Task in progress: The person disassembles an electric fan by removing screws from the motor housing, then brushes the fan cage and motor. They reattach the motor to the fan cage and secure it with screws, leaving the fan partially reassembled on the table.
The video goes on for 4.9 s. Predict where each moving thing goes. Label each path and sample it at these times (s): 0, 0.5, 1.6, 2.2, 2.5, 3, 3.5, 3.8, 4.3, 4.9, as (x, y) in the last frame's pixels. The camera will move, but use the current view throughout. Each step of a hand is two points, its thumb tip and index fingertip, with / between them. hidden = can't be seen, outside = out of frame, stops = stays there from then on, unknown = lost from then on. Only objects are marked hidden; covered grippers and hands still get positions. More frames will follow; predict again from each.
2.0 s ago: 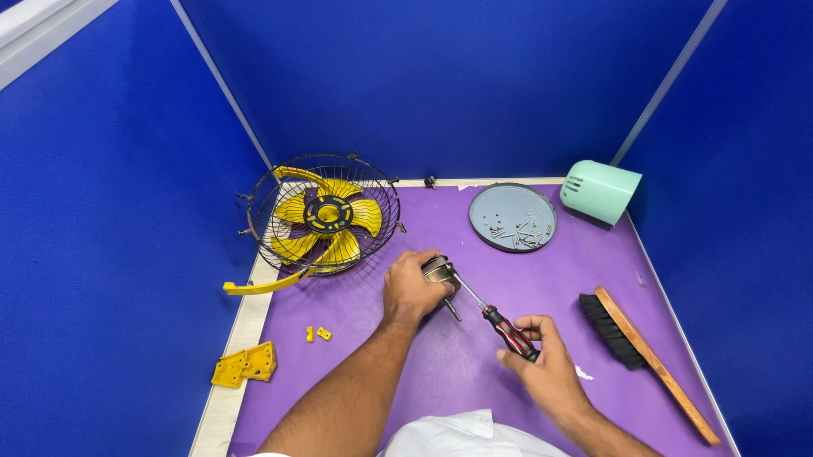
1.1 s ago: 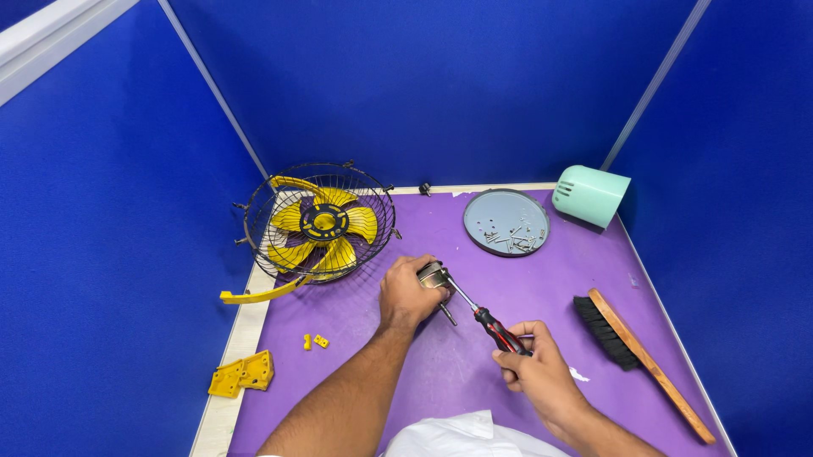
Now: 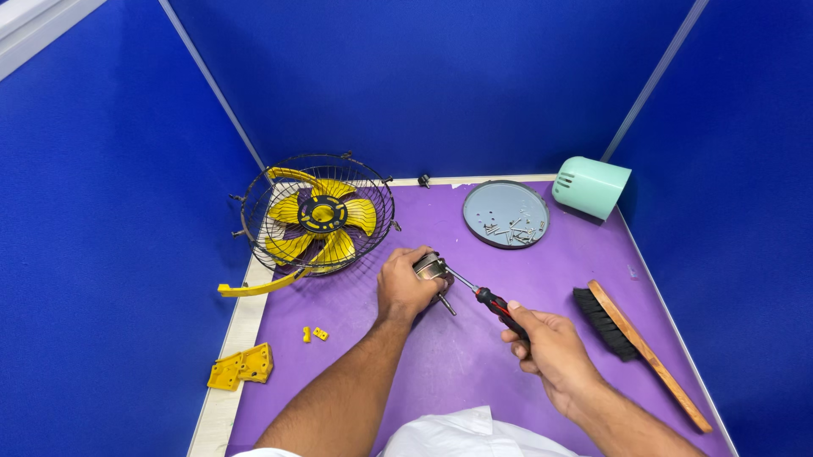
red and black screwdriver: (489, 300) (488, 297) (487, 296) (492, 297) (489, 300) (486, 296) (488, 294) (491, 295) (493, 283) (490, 281)
left hand: (443, 285)/(431, 251) (443, 283)/(430, 253) (443, 279)/(427, 250) (445, 279)/(430, 250) (445, 277)/(428, 248) (443, 278)/(425, 248) (444, 280)/(425, 245) (424, 252)/(423, 245) stops
right hand: (511, 305)/(501, 325) (497, 320)/(510, 303) (500, 303)/(493, 308) (503, 317)/(511, 304) (499, 314)/(499, 295) (506, 301)/(491, 299) (501, 311)/(499, 300) (503, 317)/(504, 298) (509, 305)/(505, 279) (505, 302)/(496, 280)

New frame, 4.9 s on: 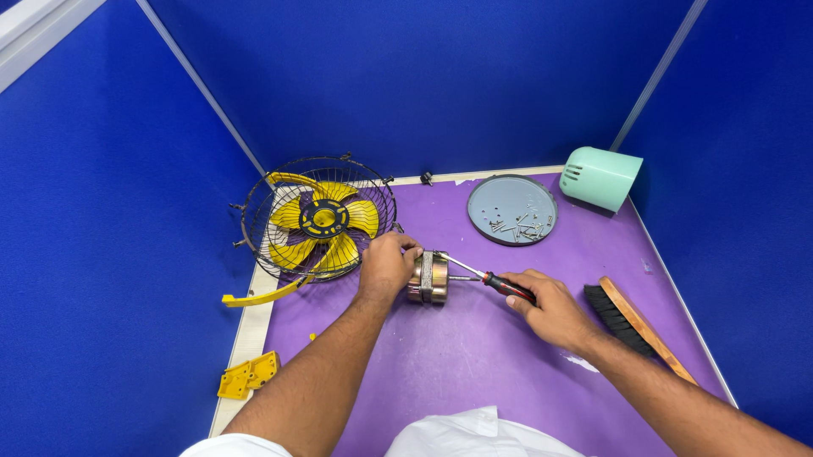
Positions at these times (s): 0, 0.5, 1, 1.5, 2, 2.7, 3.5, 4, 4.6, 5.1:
red and black screwdriver: (492, 279) (497, 265) (498, 262) (496, 254) (495, 253) (495, 247) (496, 255) (496, 261) (493, 245) (509, 263)
left hand: (419, 250)/(418, 247) (420, 251)/(419, 248) (417, 252)/(418, 247) (416, 254)/(417, 250) (416, 254)/(417, 249) (415, 252)/(416, 248) (415, 253)/(416, 248) (413, 254)/(414, 248) (415, 250)/(415, 248) (405, 263)/(399, 243)
right hand: (508, 301)/(498, 279) (522, 283)/(509, 260) (523, 281)/(508, 257) (519, 267)/(511, 244) (521, 240)/(511, 250) (518, 253)/(510, 237) (518, 245)/(517, 258) (514, 253)/(516, 270) (513, 258)/(508, 238) (523, 277)/(525, 262)

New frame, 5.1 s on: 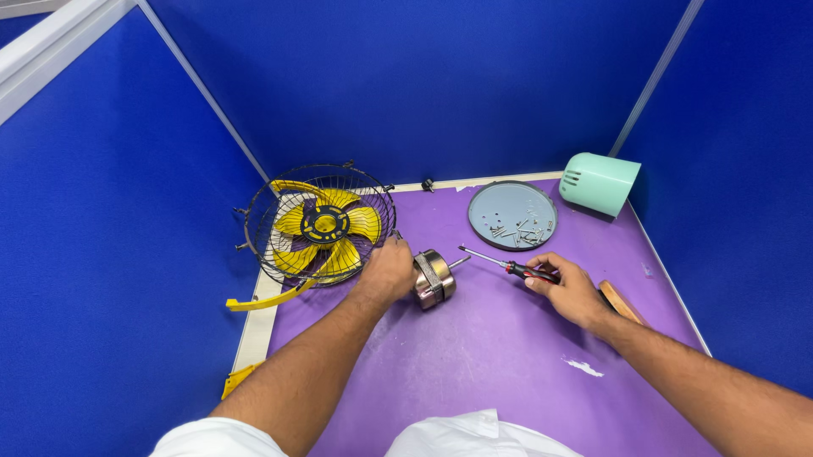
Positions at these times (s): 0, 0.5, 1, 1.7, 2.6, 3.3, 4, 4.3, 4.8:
metal fan motor with shaft: (432, 278) (440, 274) (433, 225) (433, 225) (433, 225) (433, 225) (442, 243) stops
red and black screwdriver: (512, 268) (520, 274) (509, 278) (532, 292) stops
left hand: (409, 268)/(402, 249) (426, 243)/(428, 241) (464, 212)/(466, 216) (469, 190)/(466, 183) (466, 196)/(462, 199) (454, 228)/(444, 209) (454, 252)/(433, 232) (452, 252)/(435, 235) (453, 251)/(439, 237)
right hand: (527, 282)/(529, 267) (531, 290)/(534, 279) (533, 291)/(536, 271) (536, 203)/(532, 200) (538, 199)/(535, 198) (516, 203)/(517, 201) (444, 239)/(437, 234) (446, 240)/(438, 236) (452, 239)/(445, 238)

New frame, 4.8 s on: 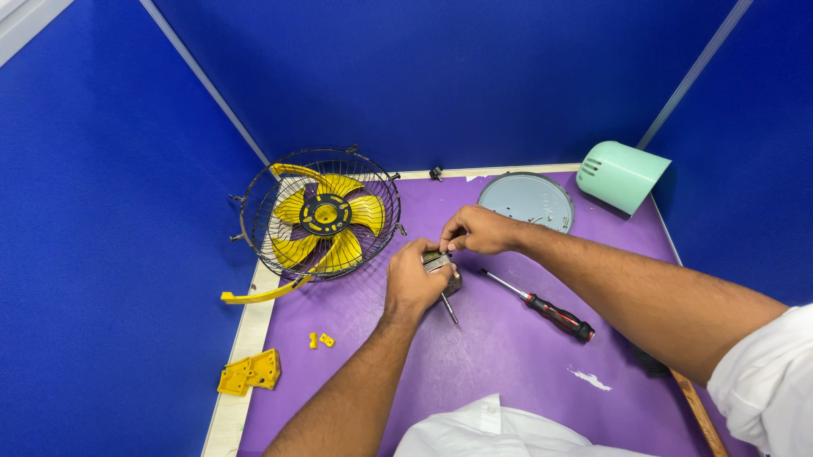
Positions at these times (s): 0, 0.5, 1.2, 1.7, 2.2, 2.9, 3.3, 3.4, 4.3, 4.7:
red and black screwdriver: (537, 303) (537, 303) (537, 303) (528, 305) (499, 308) (489, 307) (496, 299) (496, 296) (496, 293) (500, 290)
left hand: (452, 266)/(437, 248) (450, 268)/(437, 246) (454, 284)/(449, 261) (456, 293)/(445, 250) (458, 284)/(445, 254) (458, 285)/(447, 261) (457, 283)/(447, 256) stops
right hand: (451, 250)/(443, 247) (456, 250)/(441, 252) (502, 260)/(492, 257) (541, 333)/(541, 311) (508, 339)/(506, 311) (500, 355)/(507, 306) (520, 325)/(517, 319) (518, 320)/(514, 318) (529, 320)/(522, 332) (527, 322)/(529, 323)

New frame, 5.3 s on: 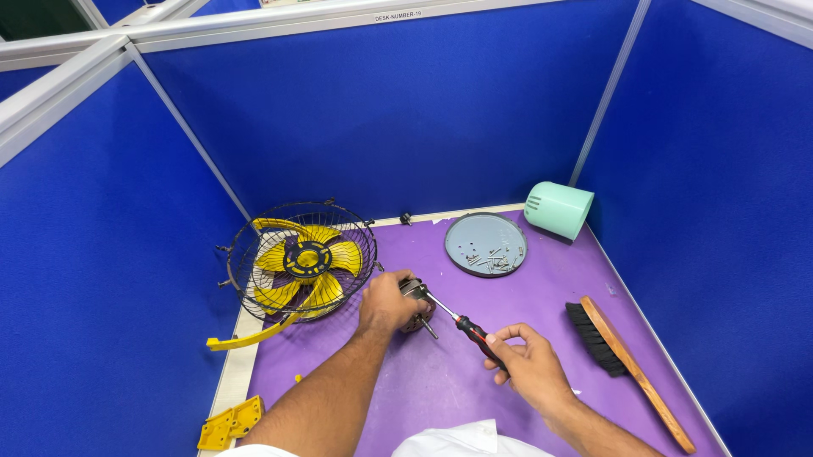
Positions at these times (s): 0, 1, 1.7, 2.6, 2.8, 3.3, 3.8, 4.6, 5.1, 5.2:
metal fan motor with shaft: (414, 303) (415, 303) (413, 303) (412, 310) (415, 315) stops
left hand: (427, 309)/(415, 285) (425, 316)/(411, 280) (426, 317)/(411, 280) (425, 319)/(410, 291) (426, 322)/(411, 295) stops
right hand: (489, 343)/(493, 346) (508, 331)/(504, 335) (503, 338)/(506, 327) (497, 350)/(503, 324) (489, 330)/(500, 330) (477, 351)/(478, 330) (468, 370)/(481, 338) (481, 362)/(486, 330) (493, 351)/(498, 329) (493, 344)/(496, 334)

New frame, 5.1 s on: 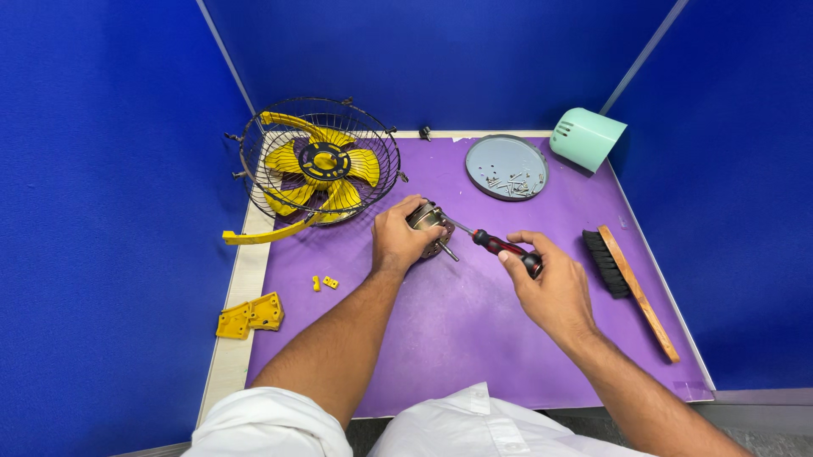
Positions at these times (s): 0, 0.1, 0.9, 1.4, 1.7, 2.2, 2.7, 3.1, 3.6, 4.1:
red and black screwdriver: (489, 241) (487, 242) (493, 238) (494, 233) (493, 228) (496, 228) (499, 222) (500, 220) (495, 224) (486, 237)
right hand: (506, 262)/(514, 242) (508, 255)/(510, 247) (517, 247)/(518, 234) (519, 240)/(521, 230) (513, 253)/(510, 220) (522, 239)/(523, 222) (528, 227)/(526, 217) (531, 232)/(530, 214) (522, 227)/(519, 234) (498, 263)/(514, 238)

